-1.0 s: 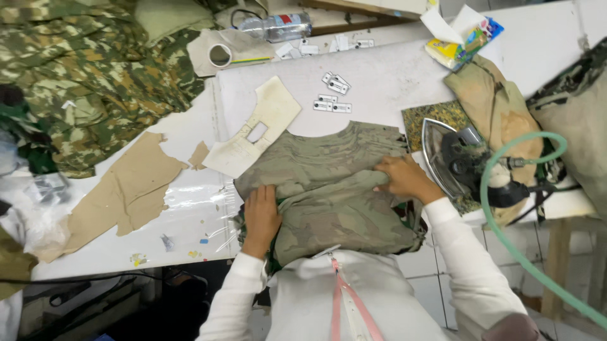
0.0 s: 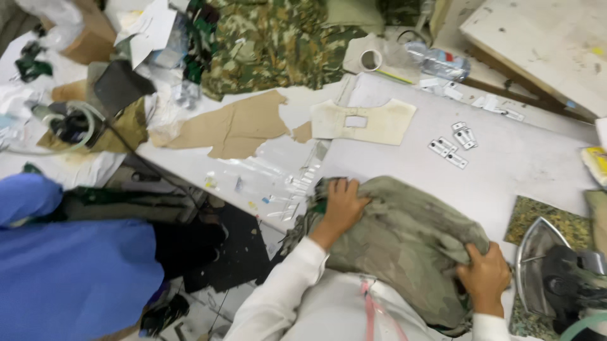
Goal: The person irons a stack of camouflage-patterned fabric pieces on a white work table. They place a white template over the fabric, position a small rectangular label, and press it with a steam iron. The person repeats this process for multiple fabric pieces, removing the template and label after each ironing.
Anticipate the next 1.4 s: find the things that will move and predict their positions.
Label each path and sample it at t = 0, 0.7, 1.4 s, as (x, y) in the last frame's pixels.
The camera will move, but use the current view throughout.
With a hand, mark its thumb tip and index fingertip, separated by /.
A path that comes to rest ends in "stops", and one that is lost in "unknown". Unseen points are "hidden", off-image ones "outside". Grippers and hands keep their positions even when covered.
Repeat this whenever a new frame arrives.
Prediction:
stack of camouflage fabric pieces: (398, 244) (401, 215) (404, 213)
left hand: (367, 197)/(368, 201) (373, 152)/(375, 151) (308, 259)/(327, 253)
right hand: (468, 266)/(469, 249) (466, 198)/(473, 190) (440, 314)/(425, 293)

